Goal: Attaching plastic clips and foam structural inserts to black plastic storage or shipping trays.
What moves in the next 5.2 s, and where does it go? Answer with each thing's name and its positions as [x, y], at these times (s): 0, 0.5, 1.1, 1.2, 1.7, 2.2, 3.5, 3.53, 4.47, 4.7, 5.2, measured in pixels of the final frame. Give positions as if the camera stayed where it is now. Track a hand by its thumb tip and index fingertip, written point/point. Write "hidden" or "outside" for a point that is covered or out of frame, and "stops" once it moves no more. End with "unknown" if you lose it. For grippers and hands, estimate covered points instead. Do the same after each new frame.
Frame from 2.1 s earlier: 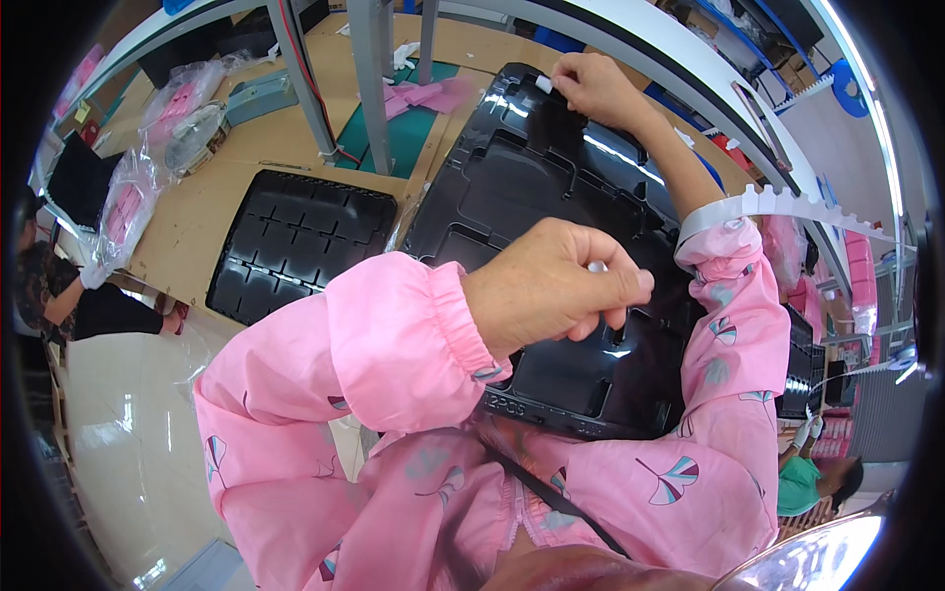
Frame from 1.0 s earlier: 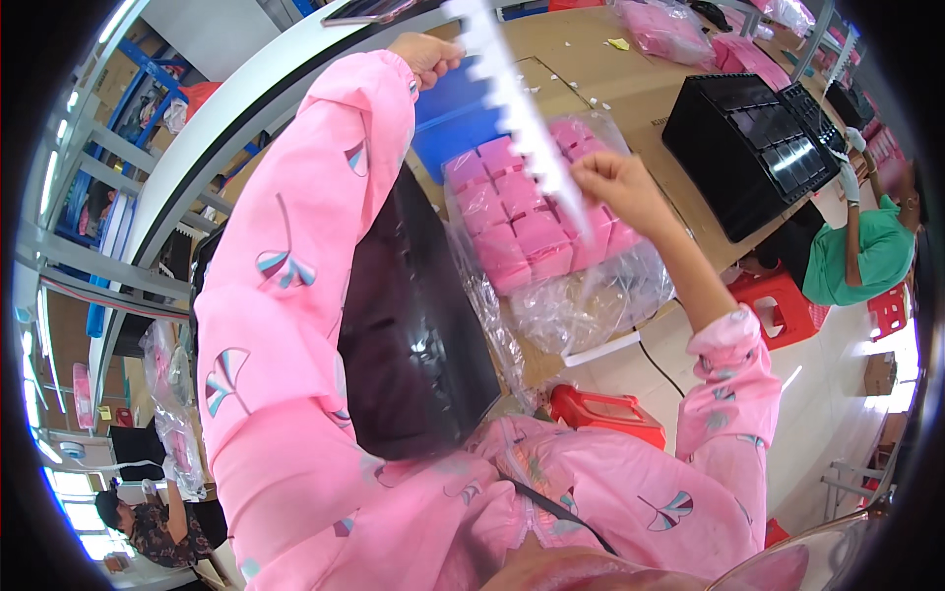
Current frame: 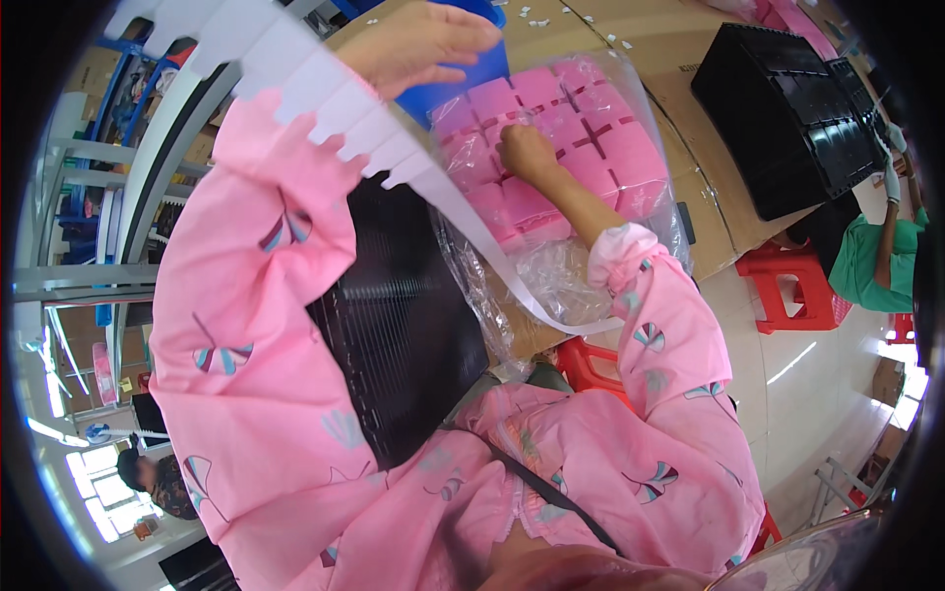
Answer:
pink slotted foam sheet: [549, 145] [548, 158] [551, 151] [550, 153] [543, 153] [410, 36] [213, 287] [211, 286] [208, 317] [207, 318] [198, 320]
left hand: [497, 31]/[496, 31] [412, 152]/[419, 132] [439, 158]/[454, 143] [429, 165]/[449, 152] [405, 123]/[414, 110] [330, 31]/[377, 34] [179, 338]/[183, 318] [179, 339]/[181, 318] [166, 360]/[163, 334] [171, 374]/[167, 348] [168, 366]/[164, 340]
right hand: [499, 146]/[507, 142] [505, 199]/[503, 192] [528, 135]/[527, 130] [518, 141]/[516, 136] [521, 121]/[523, 117] outside/[532, 1] [362, 300]/[407, 196] [358, 289]/[396, 188] [256, 241]/[246, 167] [278, 211]/[289, 146] [249, 243]/[250, 162]

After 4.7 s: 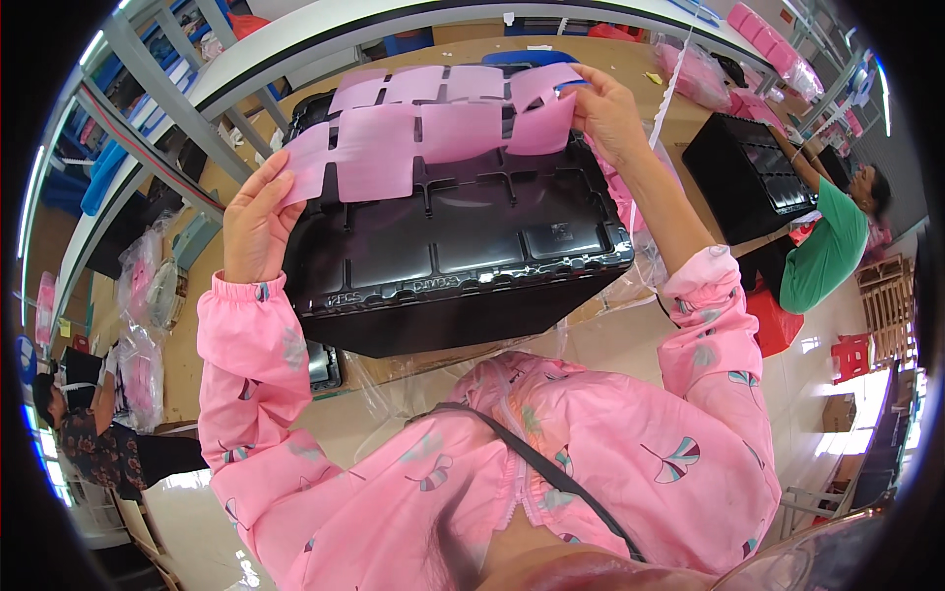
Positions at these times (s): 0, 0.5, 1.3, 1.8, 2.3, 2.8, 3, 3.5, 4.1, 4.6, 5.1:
pink slotted foam sheet: [436, 118] [438, 110] [428, 156] [426, 164] [421, 167] [420, 165] [432, 157] [432, 170] [431, 169] [433, 169] [427, 161]
left hand: [280, 175]/[286, 154] [285, 165]/[288, 143] [292, 241]/[294, 215] [291, 255]/[297, 230] [289, 256]/[292, 233] [281, 193]/[275, 166] [320, 163]/[314, 137] [366, 123]/[341, 104] [356, 142]/[329, 132] [364, 128]/[338, 106] [351, 306]/[337, 229]
right hand: [568, 87]/[563, 68] [561, 84]/[558, 56] [576, 178]/[558, 148] [575, 189]/[560, 168] [569, 185]/[552, 164] [506, 109]/[518, 100] [494, 110]/[511, 106] [481, 105]/[492, 95] [490, 118]/[535, 113] [470, 105]/[512, 100] [557, 262]/[547, 197]

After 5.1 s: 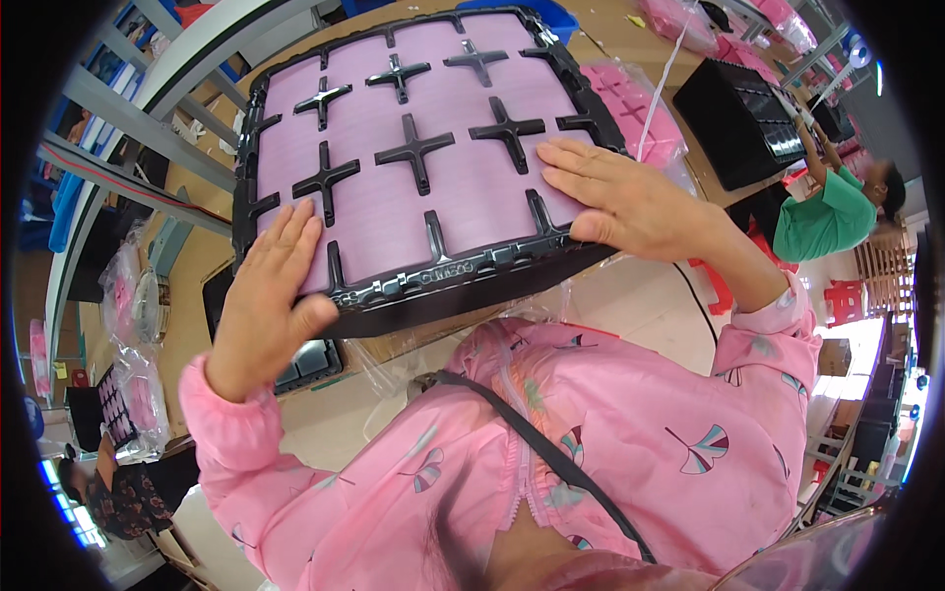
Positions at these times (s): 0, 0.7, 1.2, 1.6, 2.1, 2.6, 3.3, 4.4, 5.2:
left hand: [344, 311]/[314, 221] [356, 329]/[307, 220] [364, 361]/[296, 258] [359, 370]/[294, 273] [360, 354]/[285, 251] [283, 188]/[257, 141] [327, 98]/[294, 79] [325, 108]/[293, 88] [328, 115]/[292, 101]
right hand: [573, 230]/[553, 156] [555, 258]/[539, 172] [600, 288]/[586, 199] [610, 286]/[603, 201] [588, 282]/[580, 202] [497, 79]/[506, 69] [469, 51]/[495, 47] [476, 73]/[513, 61] [470, 81]/[515, 69]

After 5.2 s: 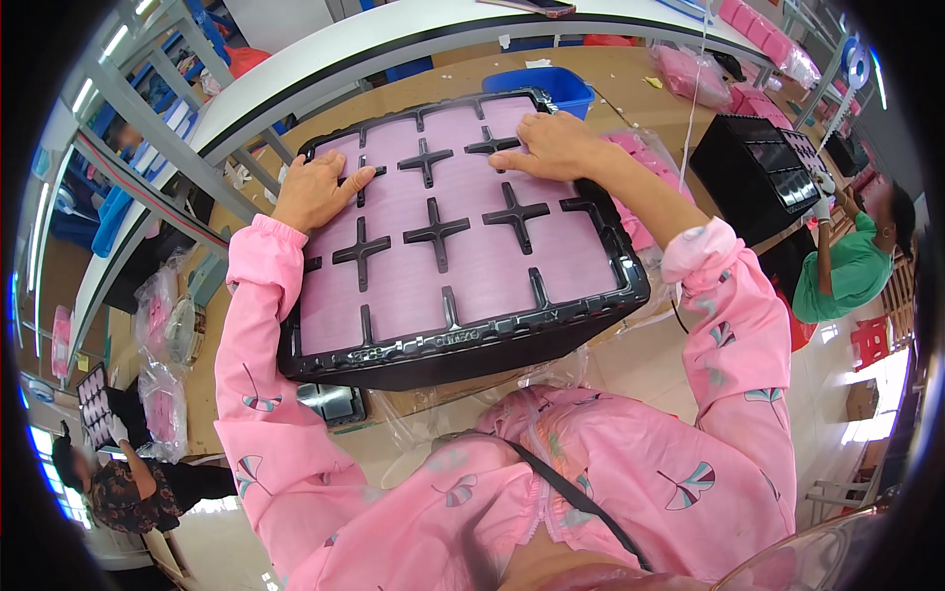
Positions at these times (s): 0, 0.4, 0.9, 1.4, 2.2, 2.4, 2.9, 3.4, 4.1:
left hand: [370, 182]/[338, 162] [364, 168]/[340, 149] [263, 304]/[267, 261] [319, 344]/[295, 290] [369, 407]/[328, 326] [323, 288]/[314, 233] [367, 155]/[346, 143] [354, 161]/[343, 152] [401, 379]/[345, 305]
right hand: [495, 161]/[537, 146] [492, 142]/[525, 134] [601, 173]/[604, 151] [611, 192]/[589, 176] [600, 321]/[588, 280] [577, 199]/[562, 163] [483, 122]/[507, 121] [523, 118]/[524, 123] [576, 316]/[571, 260]

